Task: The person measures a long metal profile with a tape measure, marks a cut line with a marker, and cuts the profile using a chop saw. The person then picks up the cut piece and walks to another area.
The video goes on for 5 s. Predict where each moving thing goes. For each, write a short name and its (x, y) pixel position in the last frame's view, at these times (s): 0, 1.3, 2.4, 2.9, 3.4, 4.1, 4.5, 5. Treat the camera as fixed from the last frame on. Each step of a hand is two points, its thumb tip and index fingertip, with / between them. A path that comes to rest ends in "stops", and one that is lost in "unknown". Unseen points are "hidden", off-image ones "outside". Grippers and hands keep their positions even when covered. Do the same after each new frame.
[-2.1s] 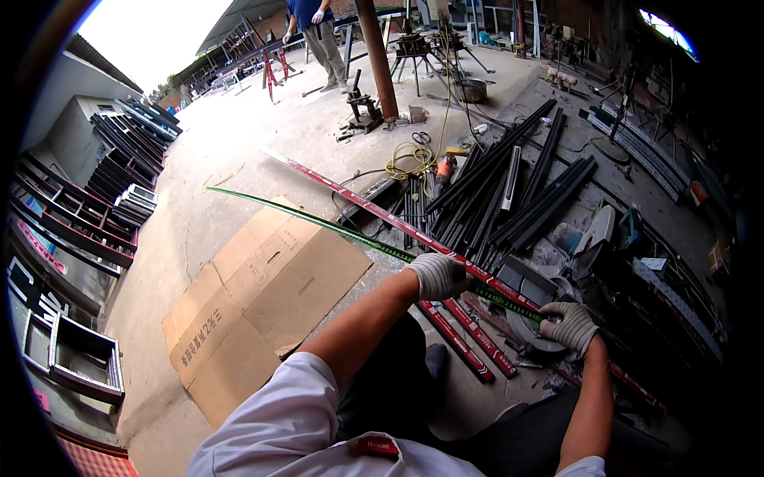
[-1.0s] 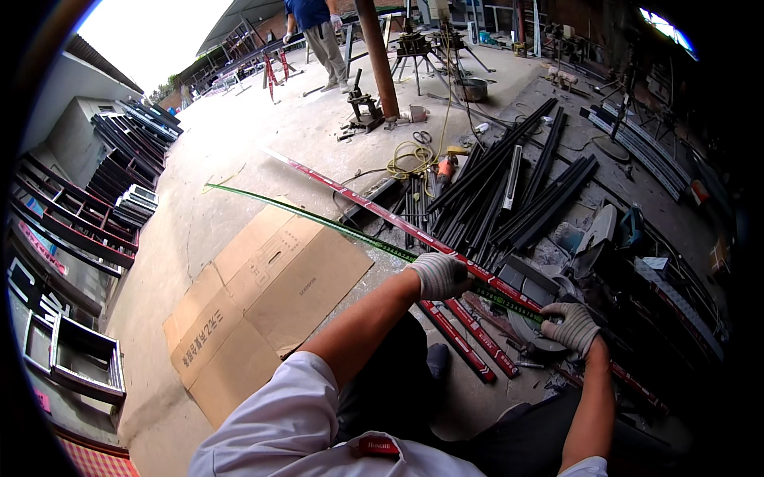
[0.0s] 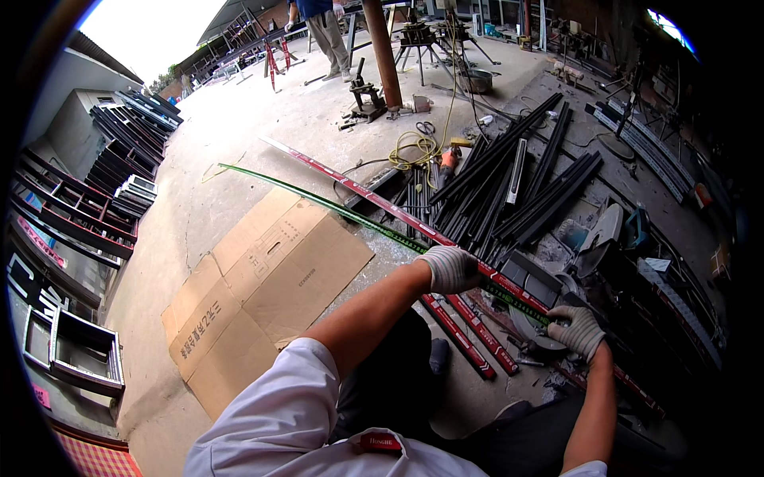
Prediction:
left hand: (481, 281)/(469, 278) (492, 270)/(478, 265) (490, 271)/(474, 267) (488, 270)/(470, 263) (487, 267)/(470, 261) (487, 267)/(470, 262) (484, 266)/(468, 261) (477, 265)/(463, 260)
right hand: (551, 330)/(551, 317) (571, 332)/(570, 321) (571, 333)/(567, 326) (575, 338)/(570, 332) (574, 341)/(570, 336) (572, 339)/(568, 335) (570, 337)/(566, 334) (562, 333)/(559, 329)

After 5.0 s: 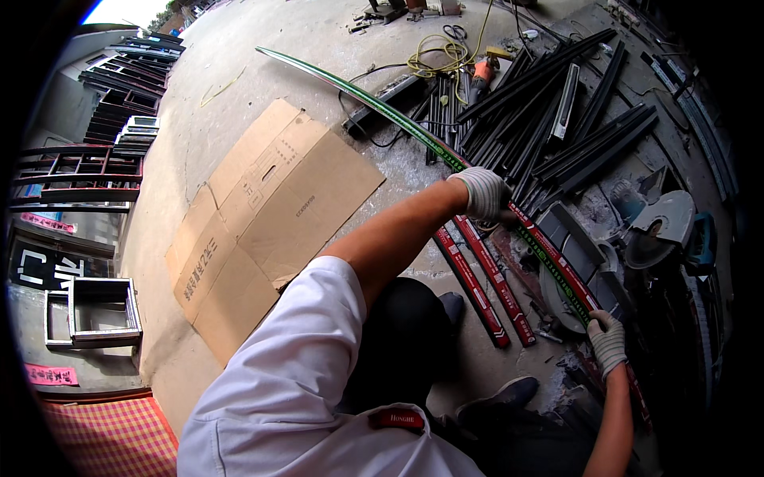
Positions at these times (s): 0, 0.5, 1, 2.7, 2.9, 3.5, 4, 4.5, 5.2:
tape measure with green blade and black case: (554, 270) (549, 269) (550, 267) (571, 281) stops
left hand: (513, 221)/(495, 209) (509, 221)/(495, 211) (507, 220)/(496, 209) (487, 206)/(506, 195) stops
right hand: (592, 324)/(590, 317) (588, 318)/(585, 311) (584, 311)/(581, 305) (588, 300)/(590, 297) stops

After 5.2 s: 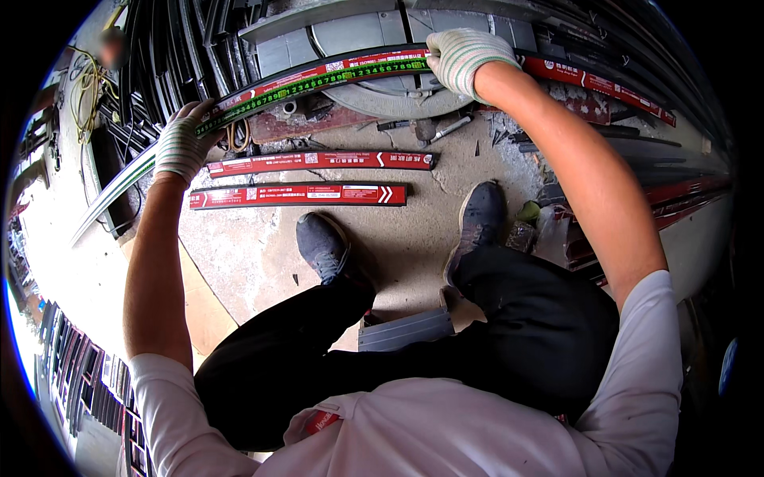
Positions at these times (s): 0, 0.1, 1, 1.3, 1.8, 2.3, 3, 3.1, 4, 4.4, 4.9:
tape measure with green blade and black case: (388, 67) (389, 67) (386, 68) (387, 67) (405, 67) (408, 67) (410, 66) (410, 66) (459, 87) stops
white marker pen: (452, 128) (452, 128) (452, 128) (452, 128) (452, 128) (452, 128) (452, 128) (452, 128) (452, 128) (452, 128) (454, 147)
left hand: (215, 133)/(211, 101) (214, 133)/(211, 101) (219, 127)/(208, 99) (245, 119)/(230, 84) (394, 116)/(389, 69) (403, 110)/(397, 59) (414, 109)/(398, 60) (417, 109)/(397, 60) (402, 110)/(396, 59) stops
right hand: (433, 56)/(438, 52) (432, 56)/(438, 53) (428, 56)/(435, 52) (428, 55)/(435, 51) (429, 56)/(436, 52) (429, 58)/(435, 52) (430, 60)/(434, 53) (430, 61)/(434, 51) (505, 87)/(509, 83) (447, 132)/(456, 130) (445, 132)/(453, 131)

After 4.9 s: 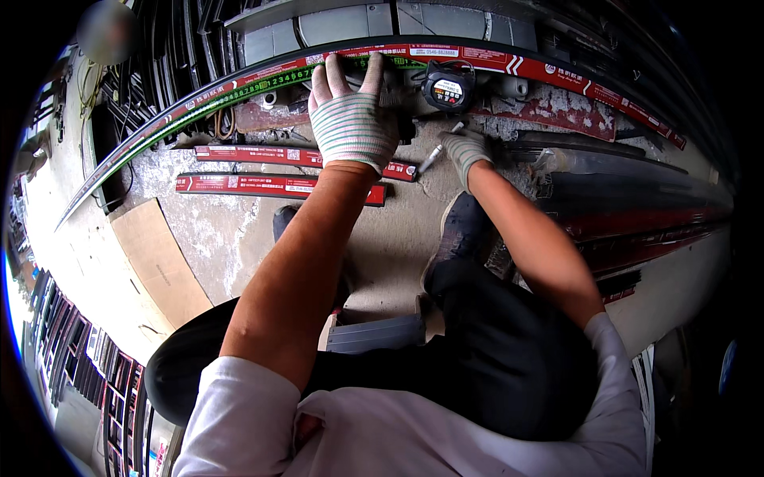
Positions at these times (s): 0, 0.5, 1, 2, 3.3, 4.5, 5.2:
tape measure with green blade and black case: (446, 87) (448, 86) (447, 85) (399, 52) stops
white marker pen: (439, 149) (470, 91) (430, 20) (378, 30) (366, 12) (365, 16) (363, 18)
left hand: (388, 107)/(382, 52) (379, 107)/(379, 52) (385, 105)/(380, 51) (400, 87)/(380, 44) stops
right hand: (438, 134)/(447, 133) (503, 90)/(495, 90) (446, 11)/(444, 18) (409, 50)/(412, 37) (384, 28)/(387, 21) stops

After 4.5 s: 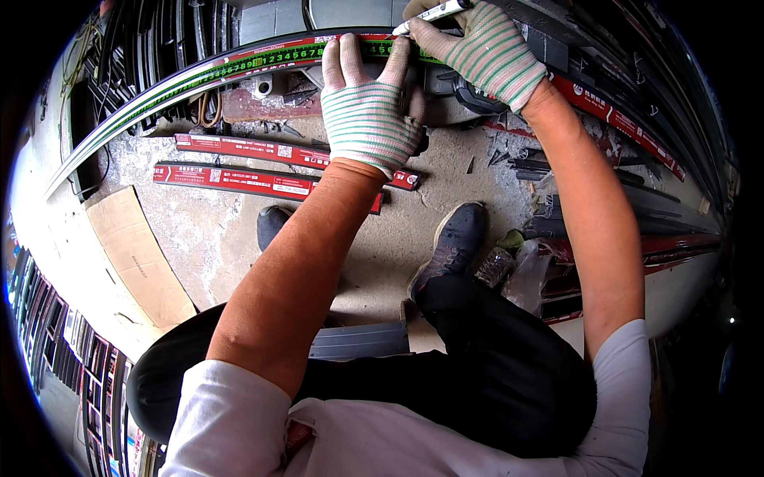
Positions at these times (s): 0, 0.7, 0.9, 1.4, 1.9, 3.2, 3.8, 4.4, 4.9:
tape measure with green blade and black case: (427, 55) (427, 55) (426, 55) (427, 56) (427, 56) (432, 54) (439, 56) (436, 68) (408, 169)
white marker pen: (431, 16) (430, 16) (429, 16) (431, 15) (431, 16) (438, 8) (470, 45) (468, 61) (444, 158)
left hand: (415, 91)/(405, 39) (416, 91)/(406, 39) (415, 91)/(406, 39) (415, 91)/(406, 38) (415, 91)/(407, 38) (416, 91)/(409, 40) (414, 93)/(403, 37) (378, 95)/(392, 45) (353, 160)/(343, 146)
right hand: (415, 27)/(414, 19) (414, 26)/(414, 21) (413, 26)/(414, 20) (414, 24)/(414, 19) (414, 24)/(415, 20) (422, 15)/(423, 9) (447, 88)/(459, 52) (442, 89)/(448, 60) (421, 195)/(428, 173)

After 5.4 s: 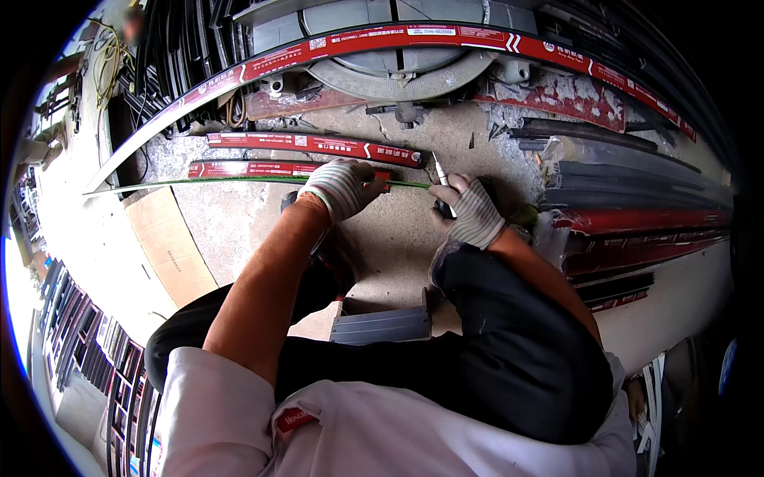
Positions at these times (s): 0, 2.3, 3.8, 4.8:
tape measure with green blade and black case: (412, 185) (441, 195) (435, 196) (430, 190)
white marker pen: (444, 181) (455, 168) (427, 150) (427, 150)
left hand: (382, 182)/(374, 177) (406, 178)/(399, 168) (419, 192)/(417, 185) (384, 191)/(381, 173)
right hand: (437, 210)/(435, 190) (459, 175)/(455, 161) (435, 190)/(434, 185) (437, 206)/(436, 168)

